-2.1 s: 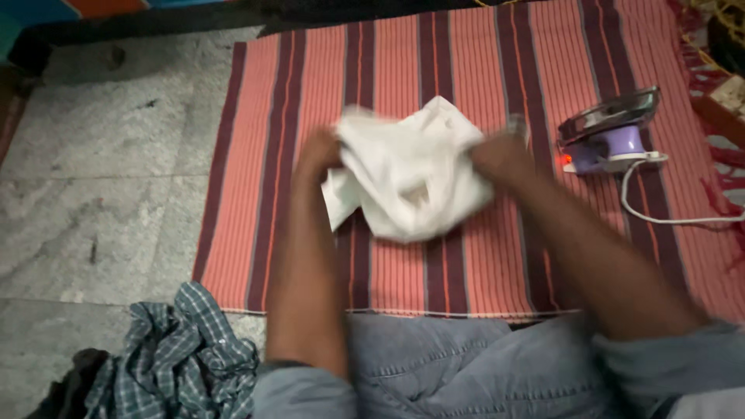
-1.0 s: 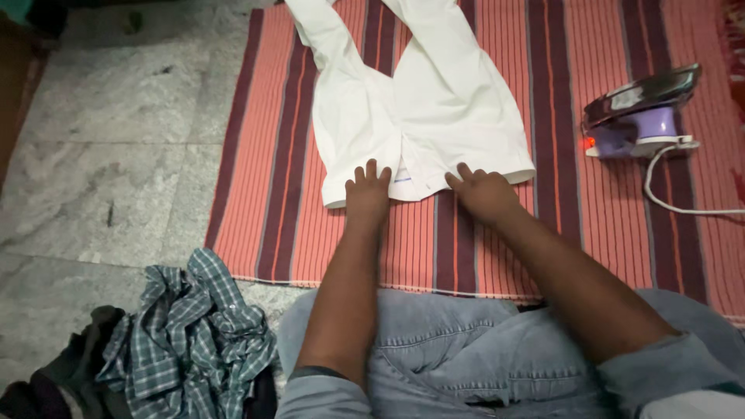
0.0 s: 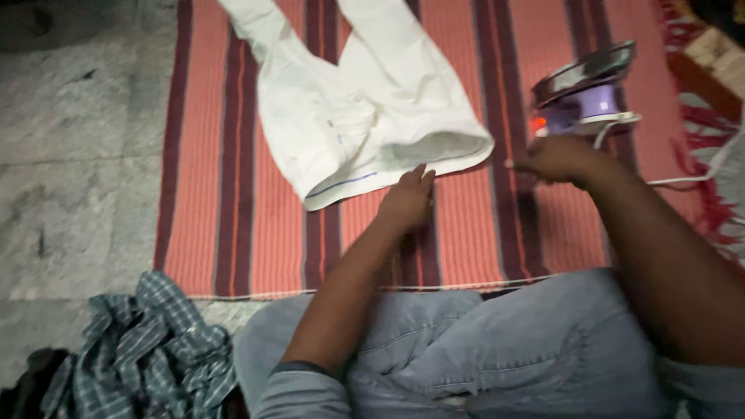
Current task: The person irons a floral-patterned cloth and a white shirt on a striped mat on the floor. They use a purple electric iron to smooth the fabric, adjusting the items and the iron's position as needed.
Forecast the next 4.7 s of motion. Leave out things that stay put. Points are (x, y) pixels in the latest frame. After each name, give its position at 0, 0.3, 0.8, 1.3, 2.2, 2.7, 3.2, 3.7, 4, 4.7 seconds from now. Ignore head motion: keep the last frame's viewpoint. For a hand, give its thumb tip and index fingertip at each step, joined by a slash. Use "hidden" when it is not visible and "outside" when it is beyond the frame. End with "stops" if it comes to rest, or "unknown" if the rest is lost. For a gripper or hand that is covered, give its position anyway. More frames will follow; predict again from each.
white trousers: (355, 99) (340, 108) (330, 91) (347, 92) (342, 90) (349, 84) (346, 87) (352, 85) (357, 81) (395, 77)
purple electric iron: (584, 98) (584, 98) (576, 69) (501, 142) (360, 169) (389, 174) (391, 177) (408, 179) stops
left hand: (425, 195)/(430, 168) (433, 169)/(416, 143) (471, 140)/(475, 96) (356, 190)/(345, 200) (281, 176)/(277, 168) (285, 179)/(283, 177) (299, 186)/(302, 179) (307, 177)/(307, 192) (300, 172)/(300, 183) (320, 163)/(314, 168)
right hand: (513, 162)/(522, 168) (544, 145)/(549, 134) (554, 94)/(575, 79) (509, 141)/(510, 125) (373, 169)/(381, 153) (387, 166)/(406, 156) (380, 167)/(401, 159) (417, 136)/(439, 132) (478, 127)/(499, 118) (538, 116)/(556, 109)

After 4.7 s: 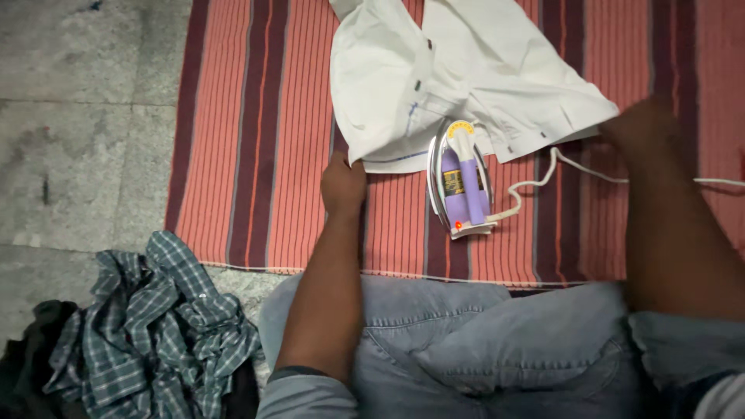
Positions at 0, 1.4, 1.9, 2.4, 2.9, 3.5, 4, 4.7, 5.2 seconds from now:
white trousers: (448, 70) (437, 82) (435, 79) (431, 85) (428, 88) (432, 77) (426, 84) (430, 85) (434, 88)
purple electric iron: (461, 180) (414, 168) (426, 168) (403, 175) (417, 184) (445, 178) (435, 187) (409, 195) (397, 190)
left hand: (357, 159)/(349, 163) (349, 158)/(343, 157) (333, 156)/(332, 151) (357, 156)/(345, 151) (348, 148)/(339, 145) (347, 148)/(336, 149) (342, 153)/(338, 148) (351, 161)/(353, 154) (340, 148)/(344, 142)
right hand: (604, 124)/(625, 117) (399, 173)/(400, 152) (416, 173)/(419, 153) (394, 180)/(387, 157) (400, 178)/(417, 169) (430, 162)/(453, 163) (422, 176)/(441, 171) (396, 188)/(401, 180) (385, 184)/(392, 179)

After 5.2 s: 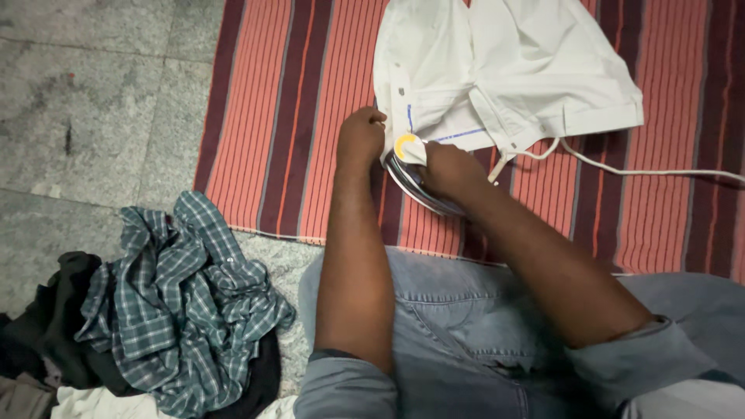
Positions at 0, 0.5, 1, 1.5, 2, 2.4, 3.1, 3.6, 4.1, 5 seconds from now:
white trousers: (487, 68) (495, 62) (491, 57) (502, 52) (502, 56) (500, 58) (495, 55) (491, 43) (488, 28) (543, 36)
purple electric iron: (433, 175) (469, 176) (488, 181) (499, 164) (497, 170) (498, 172) (513, 187) (729, 184) outside (614, 175)
left hand: (377, 123)/(381, 118) (394, 138)/(393, 120) (392, 103)/(384, 103) (403, 105)/(387, 137) (465, 140)/(462, 118) (458, 170)/(442, 136) (438, 164)/(421, 168) (504, 134)/(507, 123) (500, 78)/(530, 44) (552, 143)/(565, 132)
right hand: (421, 167)/(428, 162) (459, 165)/(478, 161) (474, 166)/(491, 165) (492, 144)/(511, 148) (493, 153)/(508, 154) (494, 152)/(512, 154) (508, 163)/(527, 161) (721, 174)/outside outside (610, 153)/(631, 156)

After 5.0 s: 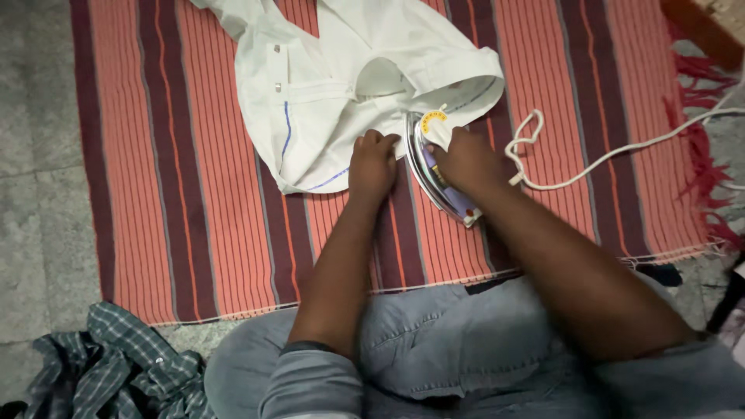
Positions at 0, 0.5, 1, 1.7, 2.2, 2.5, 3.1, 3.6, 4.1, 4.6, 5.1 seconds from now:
white trousers: (343, 70) (340, 72) (337, 70) (338, 71) (335, 82) (351, 84) (350, 92) (350, 93) (325, 92) (316, 94) (300, 93)
purple electric iron: (446, 165) (469, 153) (464, 154) (439, 157) (423, 160) (434, 149) (445, 146) (442, 141) (464, 146) (519, 127) (520, 115)
left hand: (391, 152)/(397, 141) (394, 161)/(397, 146) (391, 158)/(389, 152) (375, 149)/(375, 144) (358, 156)/(359, 148) (337, 153)/(342, 148) (356, 153)/(357, 153) (358, 170)/(354, 174) (376, 173)/(374, 157) (346, 189)/(348, 183) (330, 143)/(324, 143)
right hand: (433, 149)/(454, 145) (454, 132)/(474, 136) (447, 133)/(465, 133) (437, 152)/(437, 119) (425, 171)/(421, 163) (433, 160)/(430, 149) (439, 153)/(436, 141) (408, 152)/(426, 142) (457, 128)/(504, 92) (527, 109)/(530, 104) (522, 104)/(534, 84)

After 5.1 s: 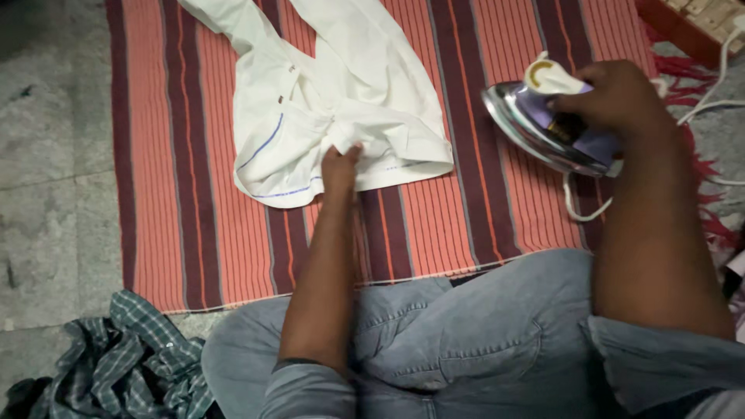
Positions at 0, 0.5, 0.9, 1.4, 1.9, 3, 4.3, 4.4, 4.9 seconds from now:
white trousers: (332, 93) (351, 85) (353, 96) (357, 96) (359, 96) (354, 94) stops
purple electric iron: (556, 122) (502, 138) (461, 161) (456, 169) (449, 171) (505, 157) (445, 163) (442, 164) (390, 199)
left hand: (359, 144)/(352, 143) (367, 154)/(358, 153) (369, 156)/(354, 149) (369, 149)/(353, 161) (370, 147)/(351, 163) (355, 149)/(344, 150) (348, 169)/(352, 164) stops
right hand: (560, 111)/(573, 90) (509, 141)/(503, 112) (478, 162)/(468, 141) (471, 168)/(468, 155) (462, 170)/(464, 157) (510, 157)/(523, 149) (459, 165)/(458, 149) (456, 167)/(457, 150) (397, 185)/(423, 183)

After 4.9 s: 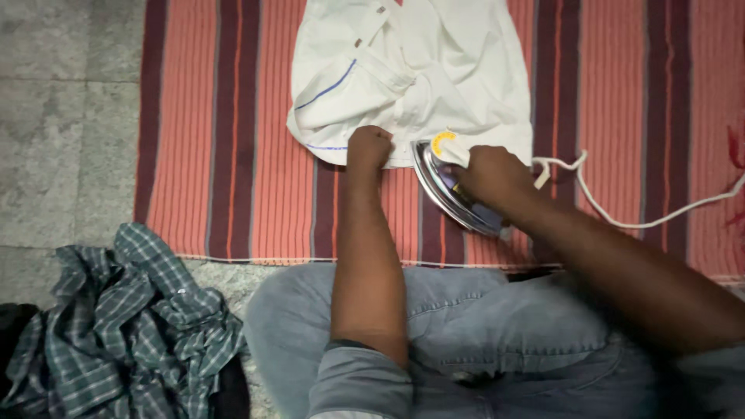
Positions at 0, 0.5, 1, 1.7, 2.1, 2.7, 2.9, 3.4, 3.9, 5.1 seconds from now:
white trousers: (410, 68) (404, 68) (404, 62) (418, 73) (421, 74) (435, 74) (432, 80) (423, 83) (436, 88) (430, 86)
purple electric iron: (461, 184) (447, 196) (444, 192) (522, 193) (580, 170) (643, 125) (668, 127) (636, 128) stops
left hand: (391, 143)/(389, 138) (383, 137)/(382, 132) (359, 136)/(367, 128) (318, 151)/(325, 139) (351, 153)/(363, 140) (329, 150)/(334, 136) (313, 160)/(304, 142) (313, 158)/(309, 166) (350, 140)/(358, 129) (401, 154)/(398, 135)
right hand: (449, 170)/(476, 172) (433, 179)/(454, 185) (432, 178)/(451, 183) (497, 161)/(525, 164) (562, 139)/(587, 153) (634, 109)/(661, 109) (590, 109)/(633, 89) (538, 155)/(562, 130) (436, 178)/(453, 165) (453, 159)/(451, 157)

